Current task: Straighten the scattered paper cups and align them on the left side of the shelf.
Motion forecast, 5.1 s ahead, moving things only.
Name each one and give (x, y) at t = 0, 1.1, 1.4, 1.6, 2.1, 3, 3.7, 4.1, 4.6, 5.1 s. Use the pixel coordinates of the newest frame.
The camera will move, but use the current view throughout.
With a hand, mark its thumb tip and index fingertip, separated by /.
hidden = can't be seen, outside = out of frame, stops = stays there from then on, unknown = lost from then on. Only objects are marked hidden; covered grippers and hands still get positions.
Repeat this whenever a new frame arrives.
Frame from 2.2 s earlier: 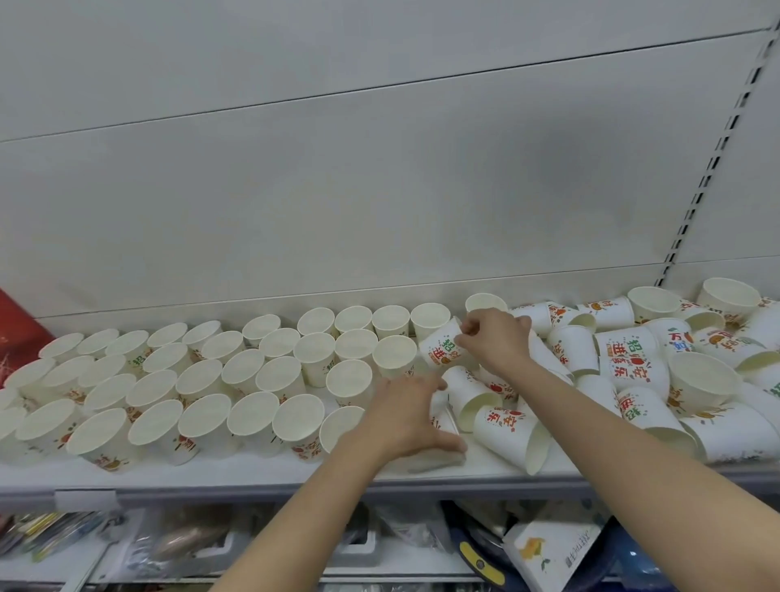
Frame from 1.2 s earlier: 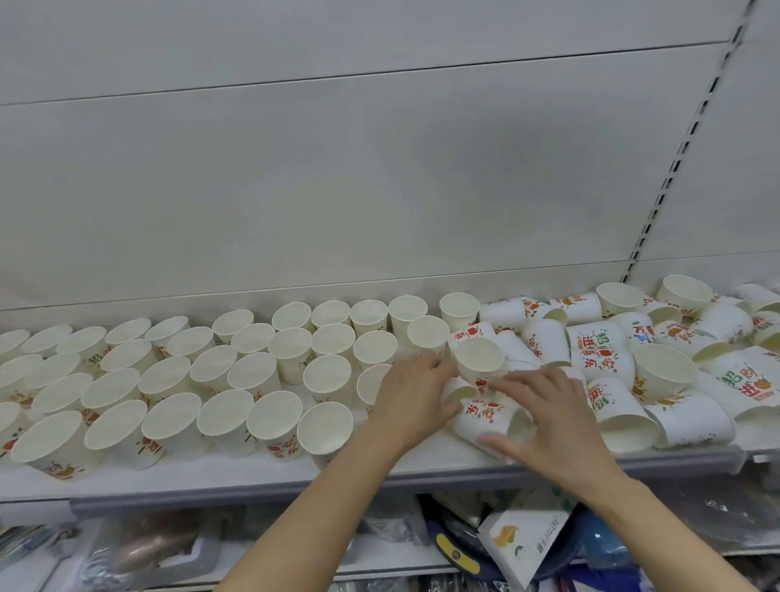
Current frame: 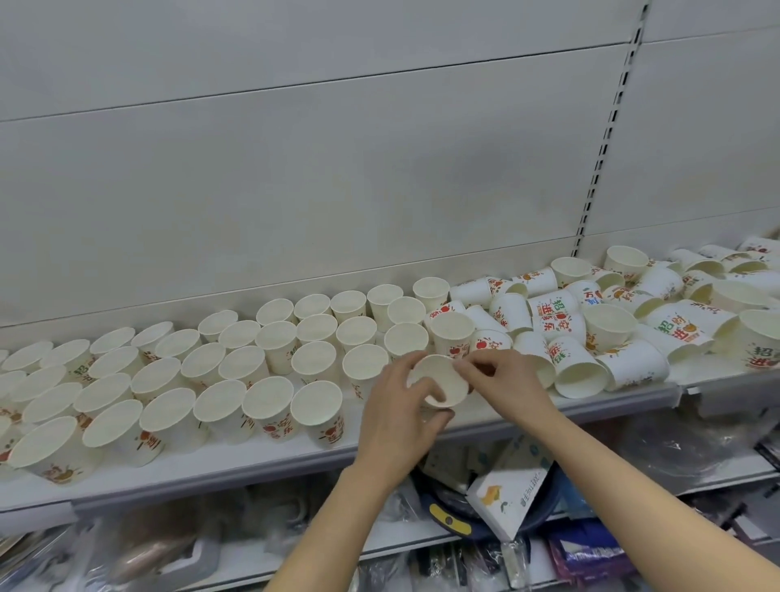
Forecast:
printed white paper cup: (452, 334) (454, 381) (458, 370) stops
printed white paper cup: (439, 382) (405, 389) stops
printed white paper cup: (445, 311) (445, 311) (445, 311) (446, 325) (452, 312) (451, 328) hidden hidden hidden hidden
left hand: (449, 413)/(438, 393) (418, 364)/(404, 346) (434, 318)/(434, 292) (446, 313)/(466, 293) (455, 308)/(451, 306) (469, 308)/(471, 304) (495, 276)/(494, 281) (481, 276)/(474, 282) (468, 286)/(473, 289) (489, 313)/(480, 312)
right hand: (455, 362)/(455, 378) (454, 392)/(447, 389) (471, 354)/(461, 348) (511, 315)/(504, 309) (494, 286)/(496, 285) (472, 306)/(468, 306) (555, 275)/(565, 283) (541, 273)/(554, 282) (528, 278)/(532, 281) (509, 301)/(514, 296)

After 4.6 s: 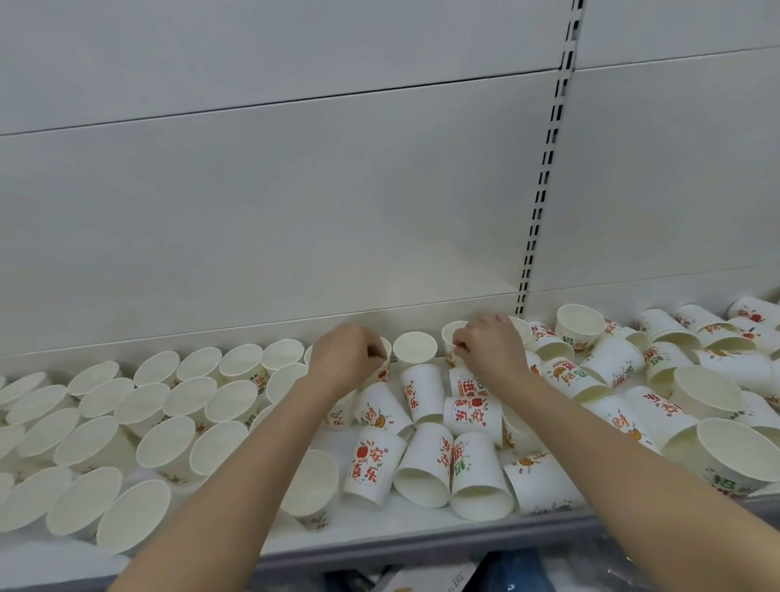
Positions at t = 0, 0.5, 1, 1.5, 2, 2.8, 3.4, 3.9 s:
printed white paper cup: (381, 411) (385, 411) (382, 398) (383, 387) stops
printed white paper cup: (374, 464) (374, 464) (374, 464) (378, 473) (372, 448) (367, 443) (365, 449) (363, 454)
printed white paper cup: (427, 465) (427, 465) (427, 465) (427, 465) (427, 465) (427, 465) (409, 473) (416, 470)
printed white paper cup: (479, 476) (479, 476) (479, 476) (479, 476) (479, 476) (479, 476) (484, 493) (470, 488)
left hand: (374, 353)/(381, 355) (393, 389)/(385, 386) (386, 406)/(381, 387) (387, 459)/(399, 426) (370, 459)/(366, 461) (373, 464)/(373, 442) (402, 428)/(403, 425) (438, 476)/(420, 463)
right hand: (455, 341)/(461, 345) (423, 373)/(435, 363) (406, 396)/(430, 378) (425, 392)/(435, 377) (439, 400)/(436, 392) (409, 396)/(400, 400) (472, 477)/(463, 458) (472, 463)/(470, 456)

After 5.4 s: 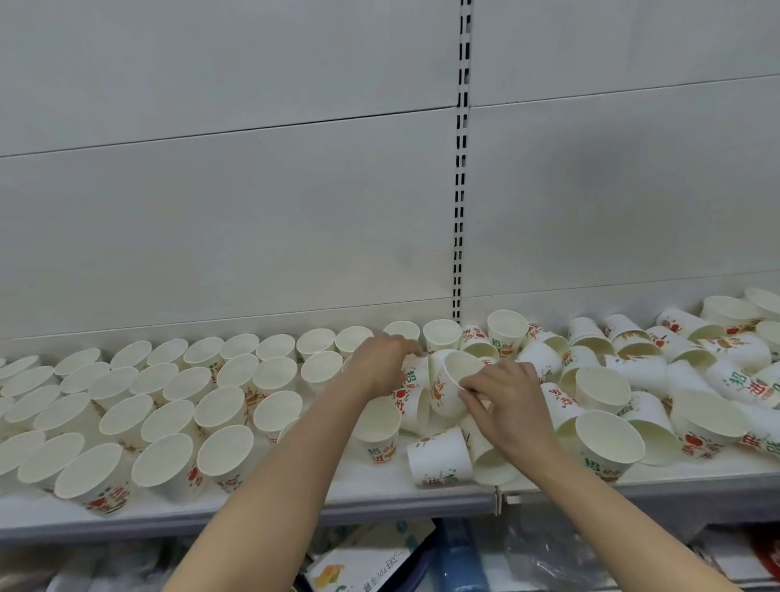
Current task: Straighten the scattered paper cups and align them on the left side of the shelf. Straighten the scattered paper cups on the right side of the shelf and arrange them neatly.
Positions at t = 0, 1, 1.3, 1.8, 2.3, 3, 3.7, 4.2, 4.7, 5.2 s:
printed white paper cup: (412, 372) (354, 354) (355, 492) (361, 466) (342, 441) (316, 408) stops
printed white paper cup: (456, 383) (439, 397) (428, 416) (402, 459) (313, 487) (259, 539) (337, 449) stops
printed white paper cup: (412, 409) (412, 409) (412, 409) (412, 409) (412, 409) (401, 376) (406, 396) (414, 397) stops
printed white paper cup: (440, 459) (440, 459) (440, 459) (440, 459) (440, 459) (440, 459) (440, 459) (459, 459) (432, 445) (412, 450)
printed white paper cup: hidden hidden hidden (518, 424) (518, 424) (518, 424) (518, 424) (491, 443) (490, 444) (470, 431)
left hand: (400, 370)/(421, 352) (354, 374)/(340, 376) (350, 527)/(340, 517) (390, 518)/(359, 431) (356, 495)/(294, 437) (313, 545)/(234, 507) (357, 477)/(314, 434) (475, 489)/(465, 416) (454, 465)/(421, 412) (419, 402)/(384, 371)
right hand: (463, 387)/(465, 391) (452, 410)/(450, 409) (443, 427)/(440, 421) (407, 479)/(403, 472) (405, 420)/(403, 373) (417, 395)/(408, 349) (405, 412)/(395, 366) (501, 413)/(496, 386) (492, 448)/(479, 431) (486, 400)/(473, 399)

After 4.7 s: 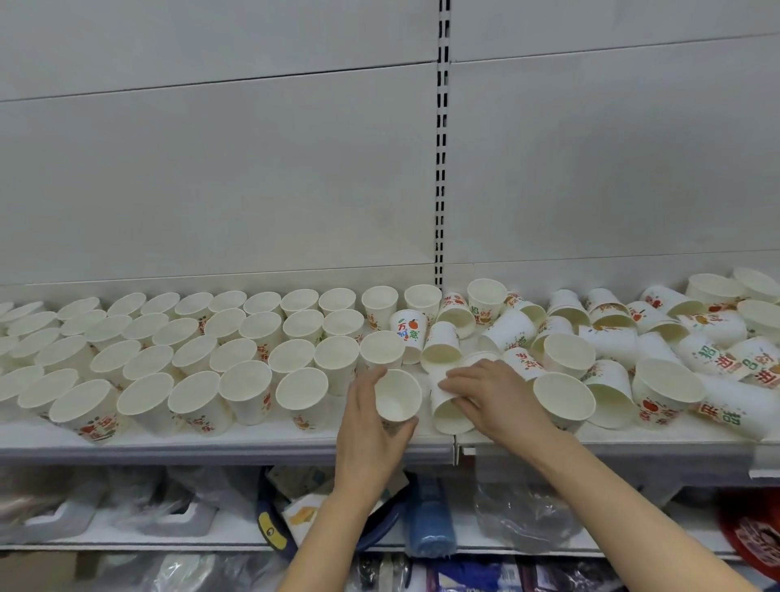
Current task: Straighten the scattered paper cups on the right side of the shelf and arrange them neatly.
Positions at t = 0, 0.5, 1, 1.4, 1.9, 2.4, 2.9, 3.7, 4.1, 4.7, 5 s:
printed white paper cup: (397, 398) (378, 402) (378, 402) (378, 402) (378, 402) (378, 402) (378, 402) hidden hidden hidden hidden
printed white paper cup: (452, 400) (435, 387) (437, 389) (437, 389) (437, 389) (437, 389) (437, 389) (437, 389) hidden hidden hidden
printed white paper cup: (441, 345) (441, 345) (441, 345) (438, 336) (427, 337) (430, 340) (430, 340) hidden hidden hidden hidden
printed white paper cup: (522, 364) (522, 364) (522, 364) (522, 364) (522, 364) (522, 364) (522, 364) (489, 374) (476, 345) stops
left hand: (415, 416)/(386, 365) (382, 354)/(351, 323) (411, 334)/(404, 305) (399, 318)/(403, 314) (424, 316)/(425, 296) (434, 327)/(438, 302) (432, 317)/(435, 288) (491, 364)/(488, 354) (473, 350)/(469, 346) (485, 363)/(473, 351) (501, 311)/(499, 315)
right hand: (455, 404)/(443, 388) (453, 360)/(442, 360) (451, 340)/(445, 323) (447, 336)/(445, 334) (450, 322)/(444, 324) (472, 338)/(469, 325) (473, 295)/(473, 295) (543, 312)/(544, 317) (521, 318)/(530, 320) (514, 336)/(517, 338) (548, 313)/(547, 313)

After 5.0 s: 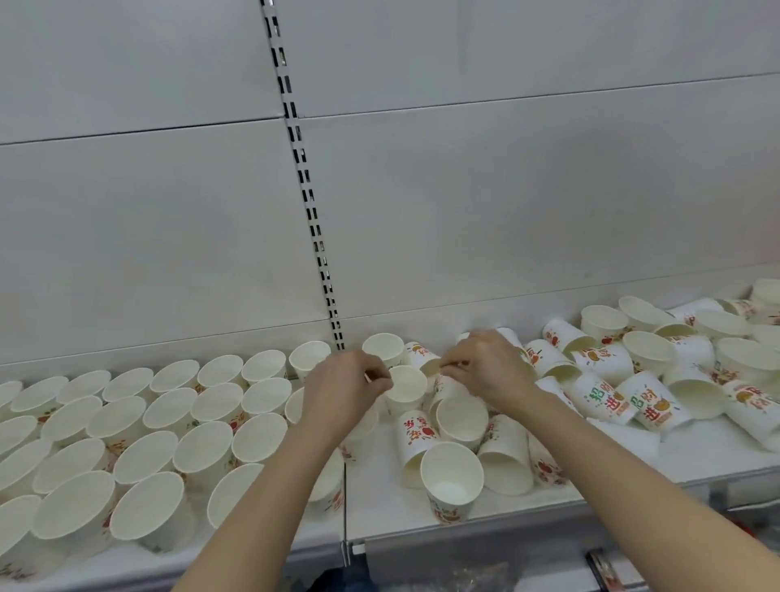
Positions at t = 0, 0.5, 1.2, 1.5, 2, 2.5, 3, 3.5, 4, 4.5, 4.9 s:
printed white paper cup: (422, 359) (426, 365) (432, 342) (432, 342) (432, 342) (432, 342) (432, 342) (432, 342) (432, 342) hidden hidden
printed white paper cup: (472, 350) (475, 350) (481, 314) (479, 301) (486, 311) (485, 312) (471, 324) (467, 334) (463, 344) (460, 353) hidden
printed white paper cup: hidden hidden hidden hidden hidden hidden (525, 290) (550, 305) (568, 300) (506, 337) hidden
printed white paper cup: hidden hidden (512, 354) (512, 354) (512, 354) (512, 354) (512, 354) (516, 355) (510, 339) (484, 311) (523, 316)
printed white paper cup: hidden hidden hidden hidden hidden hidden hidden hidden hidden (458, 301) (505, 286)
left hand: (389, 375)/(387, 378) (408, 344)/(414, 339) (452, 327)/(442, 301) (494, 322)/(476, 283) (503, 332)/(481, 300) (501, 334)/(474, 299) (484, 341)/(459, 297) (515, 363)/(513, 325) (492, 320)/(503, 311) (446, 291)/(444, 287) (488, 268)/(488, 286)
right hand: (442, 368)/(441, 368) (489, 339)/(487, 337) (503, 305)/(496, 302) (490, 278)/(478, 286) (488, 305)/(483, 303) (496, 302)/(503, 300) (542, 277)/(543, 283) (557, 297)/(564, 299) (576, 298)/(580, 298) (507, 351)/(502, 336) (509, 310)/(498, 281)

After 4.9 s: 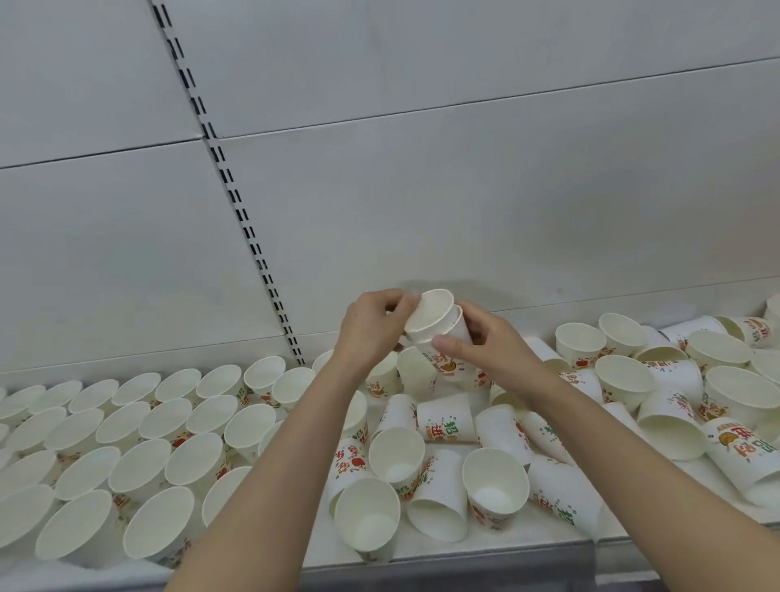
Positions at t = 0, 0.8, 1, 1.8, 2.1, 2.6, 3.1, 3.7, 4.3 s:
printed white paper cup: (448, 347) (442, 412) (447, 424) outside outside (385, 586) (358, 553) (379, 535) (379, 535)
printed white paper cup: (429, 314) (264, 483) (283, 522) (283, 524) (283, 525) hidden hidden hidden hidden
printed white paper cup: (349, 470) (349, 470) (349, 470) (346, 458) (342, 450) (316, 456) (316, 456) (316, 456) hidden
printed white paper cup: (367, 518) (367, 518) (367, 518) (367, 518) (367, 518) (372, 504) (350, 478) stops
left hand: (421, 291)/(424, 309) (283, 495)/(272, 424) (308, 527)/(299, 458) (353, 458)/(331, 451) (327, 409)/(325, 406) (330, 531)/(364, 513) (325, 548)/(349, 503) (327, 586)/(355, 506) (364, 396)/(367, 371)
right hand: (433, 340)/(430, 305) (443, 379)/(440, 342) (450, 393)/(451, 357) outside/(423, 558) outside/(384, 569) outside/(392, 551) (326, 589)/(373, 518) (429, 514)/(444, 465) (442, 403)/(480, 410)

